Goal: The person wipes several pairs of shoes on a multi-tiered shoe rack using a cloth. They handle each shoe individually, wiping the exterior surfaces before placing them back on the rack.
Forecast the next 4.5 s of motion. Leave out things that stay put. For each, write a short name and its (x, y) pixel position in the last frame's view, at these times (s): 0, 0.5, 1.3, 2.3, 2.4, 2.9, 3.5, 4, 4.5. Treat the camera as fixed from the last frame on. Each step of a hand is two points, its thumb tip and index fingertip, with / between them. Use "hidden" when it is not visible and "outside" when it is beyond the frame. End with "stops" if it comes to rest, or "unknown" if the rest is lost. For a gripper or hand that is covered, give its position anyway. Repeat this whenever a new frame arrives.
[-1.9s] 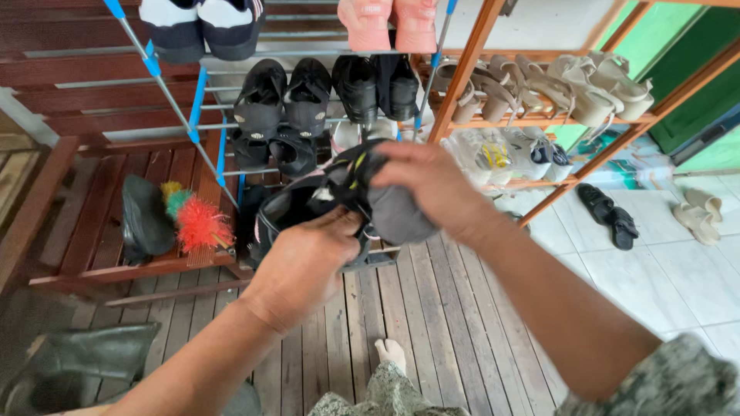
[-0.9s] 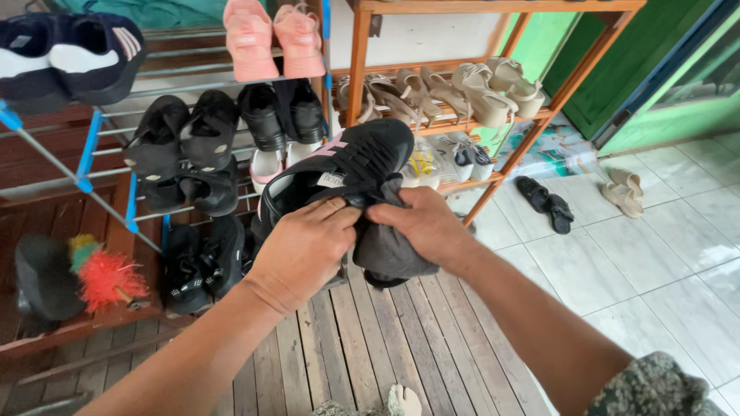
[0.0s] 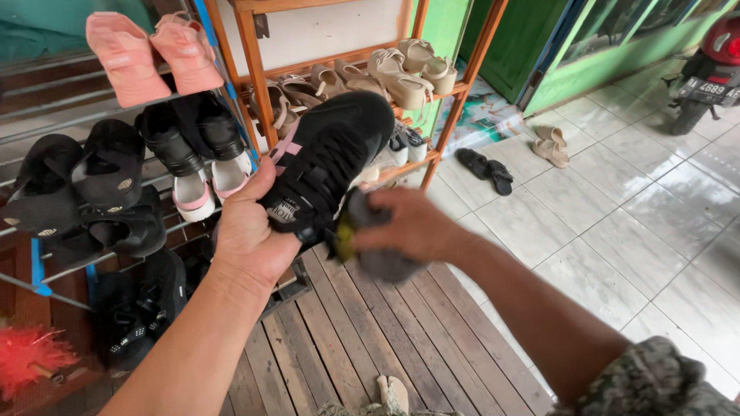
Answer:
black sneaker with pink stripes: (324, 162) (303, 243) (262, 206) (266, 187) (227, 196) (180, 219) (193, 213) (233, 149) (224, 152)
gray and yellow cloth: (372, 237) (236, 156) (386, 169) (403, 148) (275, 147) (141, 151) (231, 168) (289, 274) (321, 234)
left hand: (263, 158)/(282, 155) (270, 170)/(310, 159) (299, 214)/(305, 208) (299, 200)/(304, 194) (309, 206)/(313, 182) (290, 202)/(293, 172) (257, 214)/(262, 213) (173, 168)/(186, 143) (191, 158)/(193, 128)
right hand: (362, 245)/(375, 230) (273, 198)/(285, 173) (381, 173)/(398, 166) (387, 156)/(407, 153) (319, 175)/(278, 139) (242, 202)/(167, 169) (302, 201)/(246, 168) (303, 290)/(273, 260) (337, 244)/(316, 229)

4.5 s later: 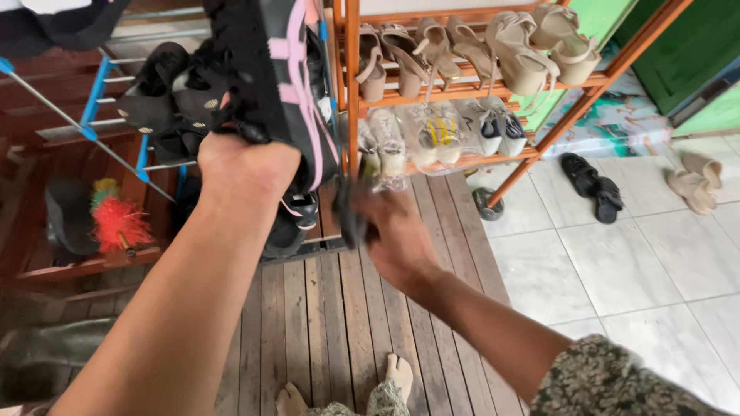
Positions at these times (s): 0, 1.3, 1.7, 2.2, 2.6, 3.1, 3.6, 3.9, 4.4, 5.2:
black sneaker with pink stripes: (275, 87) (188, 55) (174, 64) (182, 71) (222, 119) (225, 83) (256, 138) (260, 167) (287, 108) (381, 134)
gray and yellow cloth: (353, 206) (301, 83) (241, 168) (298, 95) (234, 149) (251, 109) (306, 88) (286, 103) (283, 135) (361, 159)
left hand: (240, 85)/(247, 52) (128, 71)/(158, 57) (122, 76)/(151, 64) (132, 55)/(168, 35) (184, 91)/(224, 91) (195, 92)/(233, 93) (225, 144)/(221, 104) (251, 139)/(244, 131) (270, 112)/(278, 80) (366, 119)/(374, 108)
right hand: (367, 221)/(349, 199) (301, 110)/(309, 110) (258, 156)/(266, 145) (303, 108)/(307, 96) (250, 158)/(255, 138) (224, 138)/(253, 114) (283, 117)/(313, 118) (269, 137)/(301, 130) (288, 179)/(303, 179) (361, 184)/(371, 160)

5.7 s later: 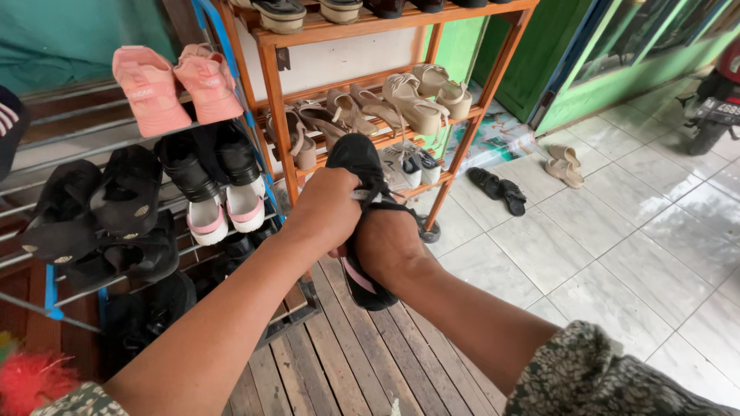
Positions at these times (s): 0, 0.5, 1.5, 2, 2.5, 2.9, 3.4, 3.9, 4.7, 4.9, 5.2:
black sneaker with pink stripes: (363, 202) (376, 248) (325, 165) (289, 56) (254, 166) (307, 172) (308, 173) (289, 203) (342, 196) (320, 210) (248, 167)
gray and yellow cloth: (368, 208) (391, 203) (386, 192) (323, 149) (358, 143) (442, 140) (417, 159) (372, 229) (396, 178) (391, 197) (374, 220)
left hand: (348, 202)/(362, 197) (339, 204)/(345, 185) (282, 150)/(286, 118) (291, 131)/(310, 126) (273, 164)/(268, 160) (289, 176)/(313, 167) (306, 171)/(319, 166) (319, 181)/(329, 178) (338, 237)/(296, 232) (275, 238)/(266, 244) (237, 207)/(244, 226)
right hand: (363, 241)/(364, 243) (423, 180)/(423, 186) (388, 232)/(382, 224) (355, 174)/(344, 117) (374, 176)/(370, 125) (430, 165)/(438, 114) (400, 204)/(397, 185) (344, 247)/(343, 257) (371, 195)/(385, 208) (354, 216)/(364, 230) (368, 231)/(372, 226)

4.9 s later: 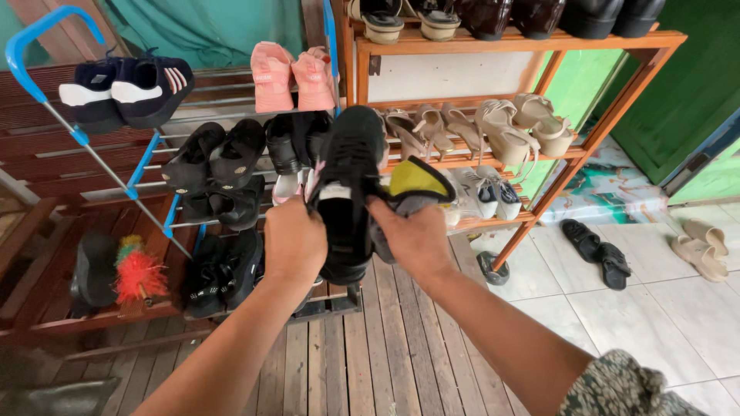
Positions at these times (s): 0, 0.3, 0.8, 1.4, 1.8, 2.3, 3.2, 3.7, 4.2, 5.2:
black sneaker with pink stripes: (347, 191) (299, 143) (303, 183) (233, 162) (179, 77) (197, 78) (204, 80) stops
gray and yellow cloth: (414, 194) (392, 211) (383, 233) (270, 208) (217, 110) (228, 92) (243, 119) (291, 256) (332, 275) (314, 257)
left hand: (310, 207)/(304, 211) (284, 172)/(287, 189) (282, 201)/(281, 222) (223, 181)/(226, 194) (185, 104)/(185, 119) (171, 125)/(166, 96) (185, 148)/(175, 122) (264, 262)/(276, 253) (284, 280)/(293, 273) (285, 255)/(292, 255)
right hand: (374, 203)/(384, 219) (382, 218)/(391, 216) (379, 262)/(384, 241) (247, 242)/(277, 209) (204, 143)/(228, 117) (215, 112)/(234, 89) (221, 134)/(242, 124) (273, 252)/(281, 252) (316, 282)/(331, 268) (313, 269)/(322, 258)

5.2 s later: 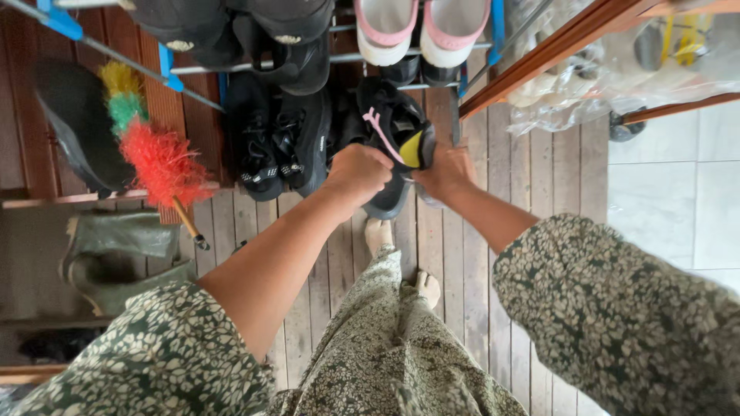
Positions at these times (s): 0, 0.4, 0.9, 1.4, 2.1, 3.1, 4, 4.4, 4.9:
black sneaker with pink stripes: (388, 125) (395, 124) (498, 175) (664, 242) (615, 379) outside outside outside outside
gray and yellow cloth: (419, 153) (434, 200) (566, 340) outside outside outside outside outside outside
left hand: (389, 170)/(398, 168) (439, 142)/(425, 139) (558, 191)/(536, 189) (713, 252)/(704, 224) outside/(648, 386) outside outside outside outside
right hand: (416, 176)/(428, 156) (423, 222)/(442, 216) (543, 339)/(551, 333) outside outside outside outside outside outside

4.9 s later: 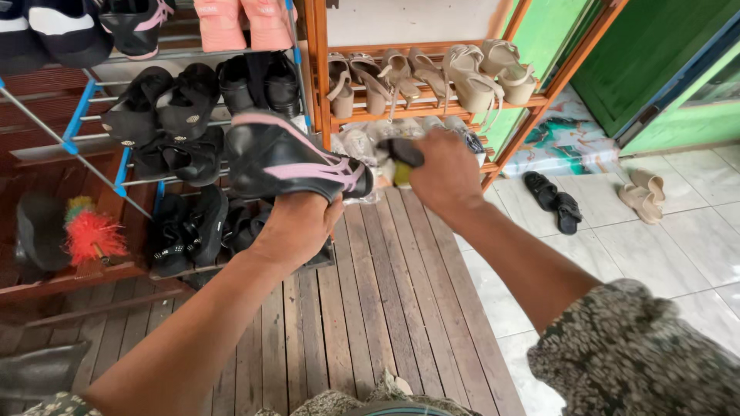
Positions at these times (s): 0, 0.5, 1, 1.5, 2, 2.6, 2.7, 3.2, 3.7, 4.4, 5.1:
black sneaker with pink stripes: (295, 162) (276, 160) (273, 197) (330, 199) (330, 114) (280, 103) (262, 110) (329, 112) (284, 153) (335, 118) (330, 164)
gray and yellow cloth: (400, 158) (372, 130) (336, 136) (344, 151) (354, 137) (333, 226) (330, 274) (367, 187) (327, 154) (387, 214) (441, 98)
left hand: (340, 205)/(335, 199) (336, 182)/(328, 181) (333, 159)/(333, 181) (304, 149)/(330, 150) (284, 136)/(305, 123) (238, 120)/(250, 93) (221, 120)/(236, 90) (296, 140)/(311, 123) (302, 144)/(335, 138) (305, 109)/(313, 89) (358, 174)/(351, 185)
right hand: (405, 161)/(394, 147) (379, 163)/(366, 126) (375, 179)/(346, 136) (391, 174)/(375, 123) (360, 180)/(373, 133) (330, 258)/(318, 220) (339, 267)/(334, 247) (355, 201)/(371, 181) (342, 194)/(339, 159) (386, 211)/(387, 183) (440, 102)/(431, 106)

